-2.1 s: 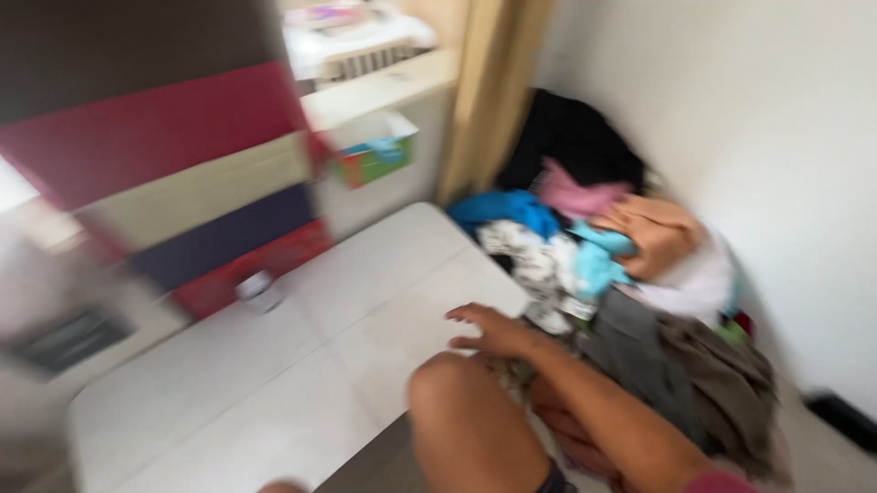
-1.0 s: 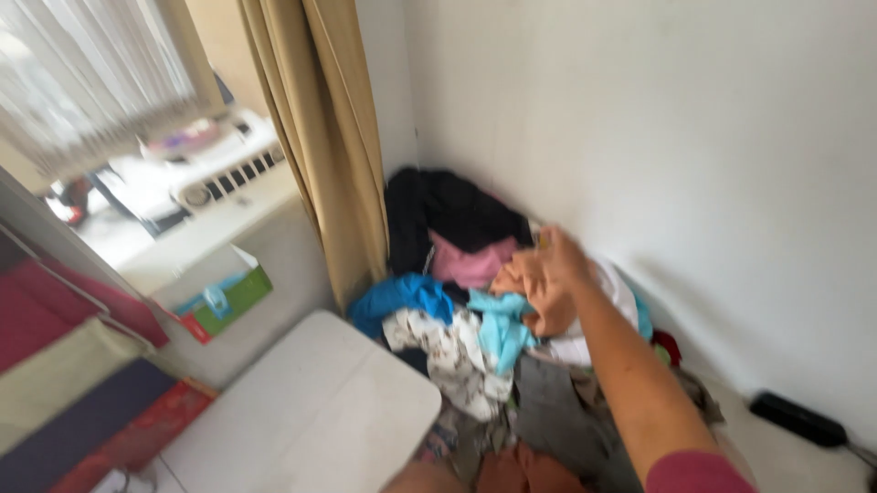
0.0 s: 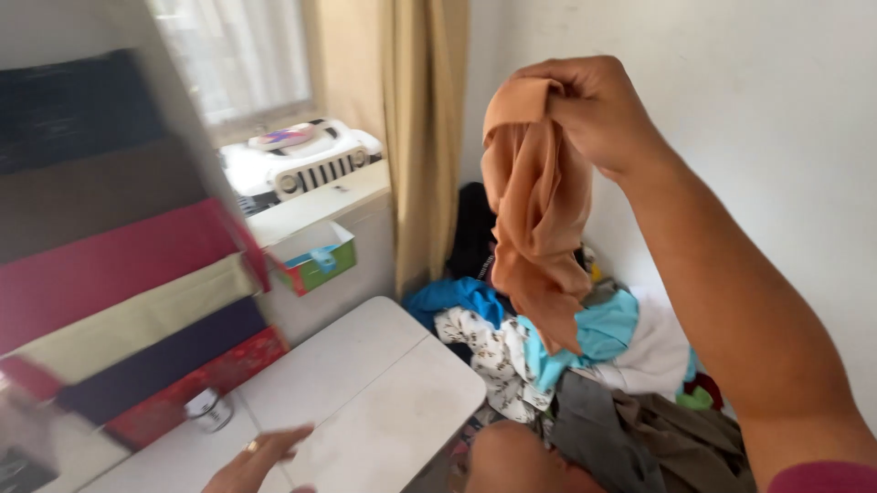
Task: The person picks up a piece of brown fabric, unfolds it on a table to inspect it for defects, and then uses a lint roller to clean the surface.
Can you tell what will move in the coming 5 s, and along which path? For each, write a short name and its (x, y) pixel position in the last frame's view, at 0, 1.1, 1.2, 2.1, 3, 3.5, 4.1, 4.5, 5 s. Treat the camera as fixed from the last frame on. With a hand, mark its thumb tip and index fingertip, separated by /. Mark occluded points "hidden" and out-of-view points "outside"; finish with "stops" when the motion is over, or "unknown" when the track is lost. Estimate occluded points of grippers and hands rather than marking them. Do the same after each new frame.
orange-brown fabric: (539, 212) (303, 410) (298, 404) (324, 388) (326, 405) (305, 438) (209, 483) outside outside
left hand: (316, 486)/(314, 426) outside (226, 476)/(233, 463) (208, 421)/(176, 474) outside (334, 459)/(327, 462) outside outside outside/(234, 474)
right hand: (533, 104)/(507, 96) (305, 317)/(323, 337) (320, 306)/(331, 322) (373, 239)/(385, 257) (376, 239)/(379, 251) (270, 368)/(267, 369) (281, 464)/(251, 407) (319, 482)/(302, 458) outside/(210, 469)

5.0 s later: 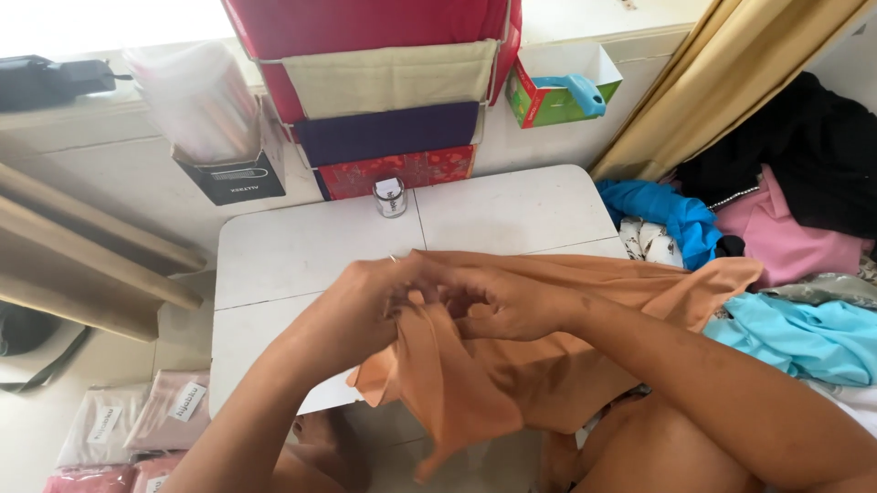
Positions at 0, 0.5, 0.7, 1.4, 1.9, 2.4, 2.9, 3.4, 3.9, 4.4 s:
orange-brown fabric: (507, 356) (514, 348) (509, 313) (515, 316) (506, 322) (515, 330) (517, 336) (520, 326) (528, 309) (526, 317)
left hand: (404, 311)/(446, 295) (420, 261)/(430, 233) (411, 273)/(405, 273) (417, 255)/(395, 253) (461, 256)/(455, 250) (471, 264)/(463, 261) (468, 266)/(462, 245) (459, 273)/(455, 261) (444, 260)/(445, 248) (459, 269)/(449, 265)
right hand: (449, 326)/(416, 272) (450, 288)/(447, 244) (575, 182)/(564, 201) (574, 245)/(590, 161) (485, 245)/(479, 218) (450, 255)/(453, 249) (481, 241)/(479, 222) (525, 198)/(526, 187) (587, 162)/(595, 152) (592, 164)/(599, 155)

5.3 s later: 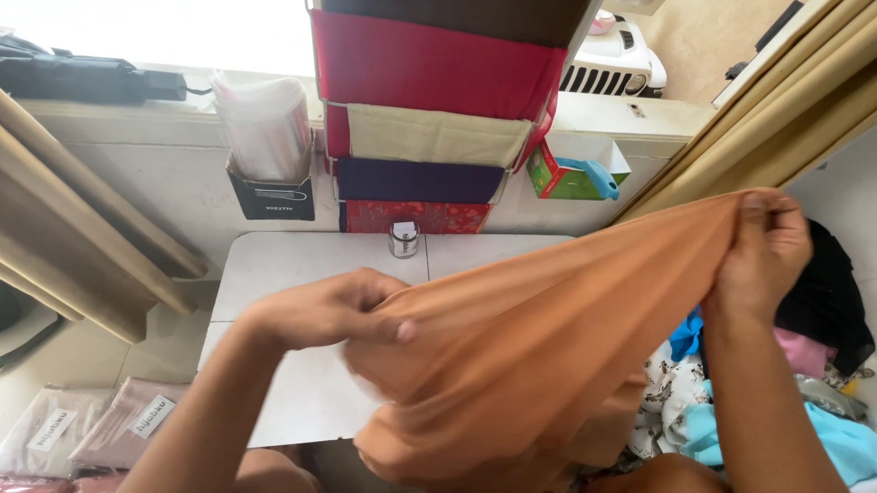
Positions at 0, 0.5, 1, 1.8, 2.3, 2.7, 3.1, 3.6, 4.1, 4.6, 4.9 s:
orange-brown fabric: (541, 349) (523, 344) (530, 359) (531, 365) (526, 359) (533, 364) (528, 314) (468, 283) (475, 304) (478, 370) (487, 355)
left hand: (418, 324)/(379, 328) (352, 280)/(340, 279) (504, 351)/(498, 318) (460, 334)/(446, 348) (446, 325)/(446, 309) (453, 334)/(445, 343) (397, 249)/(411, 245) (231, 227)/(197, 199) (334, 263)/(332, 270) (391, 363)/(382, 358) (389, 326)/(378, 334)
right hand: (750, 195)/(754, 206) (719, 197)/(734, 199) (665, 234)/(675, 229) (740, 232)/(746, 233) (738, 235)/(749, 235) (762, 242)/(770, 240) (787, 218)/(799, 226) (804, 206)/(783, 206) (739, 198)/(754, 203) (795, 205)/(782, 205) (816, 209)/(794, 208)

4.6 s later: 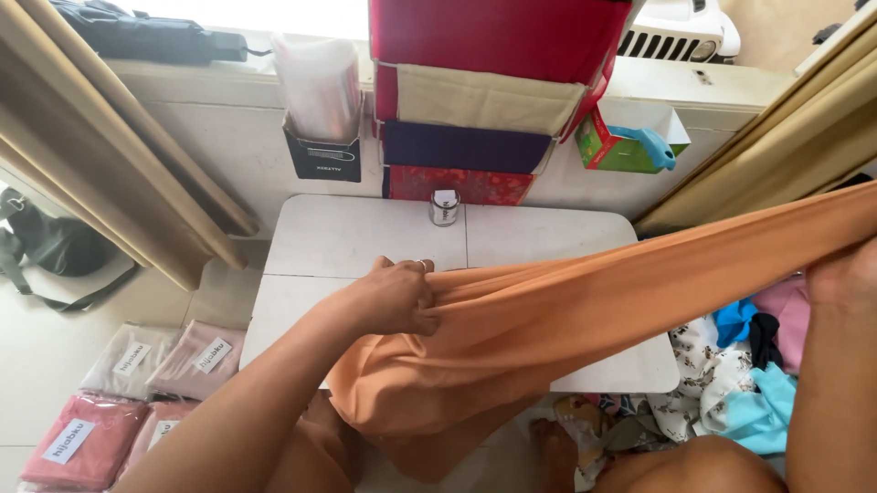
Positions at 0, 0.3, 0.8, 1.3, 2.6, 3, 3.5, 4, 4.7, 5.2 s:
orange-brown fabric: (514, 336) (523, 321) (518, 339) (514, 320) (492, 350) (491, 348) (492, 350) (487, 353) (478, 357) (479, 358)
left hand: (429, 323)/(420, 319) (429, 286)/(418, 294) (404, 306)/(372, 314) (404, 293)/(396, 288) (510, 279)/(485, 285) (501, 292)/(474, 290) (515, 280)/(480, 281) (509, 281)/(478, 281) (496, 296)/(465, 301) (489, 324)/(448, 324)
right hand: outside/(868, 179) outside outside outside (515, 275)/(511, 266) (533, 260)/(531, 253) (536, 256)/(535, 254) (527, 268)/(531, 269) (522, 289)/(515, 284) (551, 270)/(533, 274)

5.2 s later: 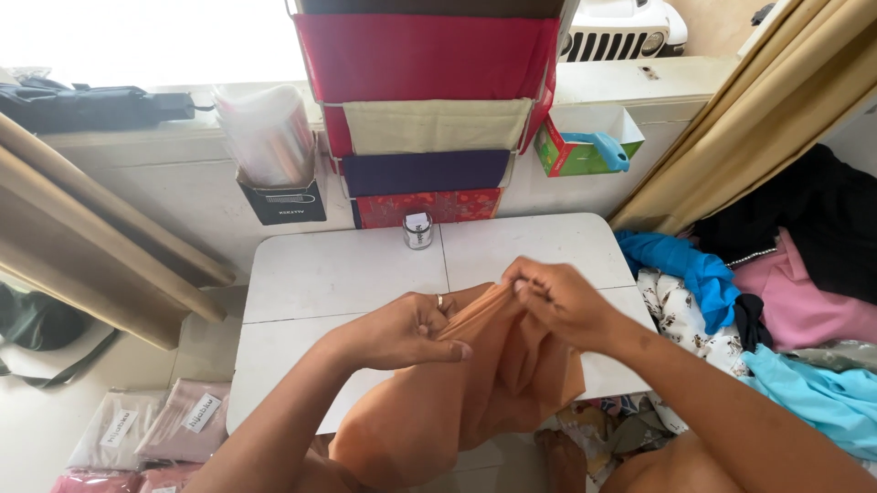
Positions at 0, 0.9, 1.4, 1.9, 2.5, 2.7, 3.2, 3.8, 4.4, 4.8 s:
orange-brown fabric: (459, 390) (479, 330) (502, 322) (494, 328) (497, 328) (494, 337) (488, 365) (469, 388) (468, 370) (472, 357)
left hand: (464, 356)/(422, 361) (380, 317)/(308, 327) (382, 286)/(358, 319) (343, 304)/(325, 325) (364, 316)/(327, 325) (361, 312)/(357, 304) (435, 356)/(392, 346) (448, 369)/(432, 361) (436, 304)/(412, 336) (421, 278)/(424, 312)
right hand: (523, 289)/(506, 296) (688, 204)/(669, 186) (677, 205)/(660, 204) (694, 203)/(677, 204) (722, 213)/(708, 206) (711, 218)/(695, 214) (598, 262)/(606, 234) (495, 336)/(506, 336) (535, 296)/(522, 307) (538, 293)/(527, 303)

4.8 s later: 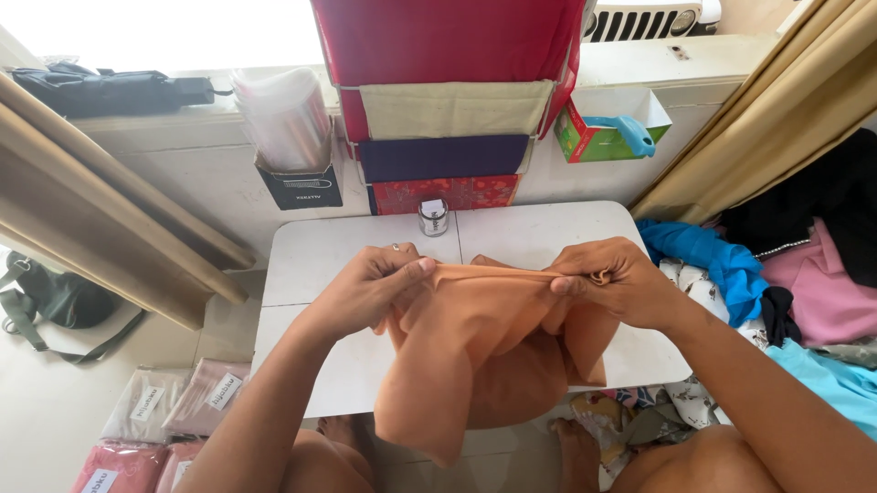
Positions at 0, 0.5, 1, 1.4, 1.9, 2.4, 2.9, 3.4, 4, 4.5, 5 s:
orange-brown fabric: (482, 345) (485, 371) (483, 362) (490, 365) (493, 359) (494, 358) (490, 362) (492, 366) (515, 344) (552, 290) (538, 308)
left hand: (432, 264)/(435, 298) (484, 285)/(466, 327) (446, 315)/(477, 275) (458, 280)/(487, 281) (443, 276)/(465, 277) (454, 306)/(463, 274) (468, 259)/(471, 264) (493, 306)/(480, 309) (444, 308)/(435, 301) (420, 307)/(397, 300) (314, 327)/(312, 305)
right hand: (551, 281)/(540, 291) (490, 334)/(482, 268) (503, 336)/(501, 328) (488, 330)/(481, 318) (503, 311)/(504, 308) (509, 310)/(507, 305) (506, 301)/(504, 292) (494, 291)/(495, 271) (584, 254)/(587, 244) (762, 149)/(779, 148) (713, 182)/(719, 170)

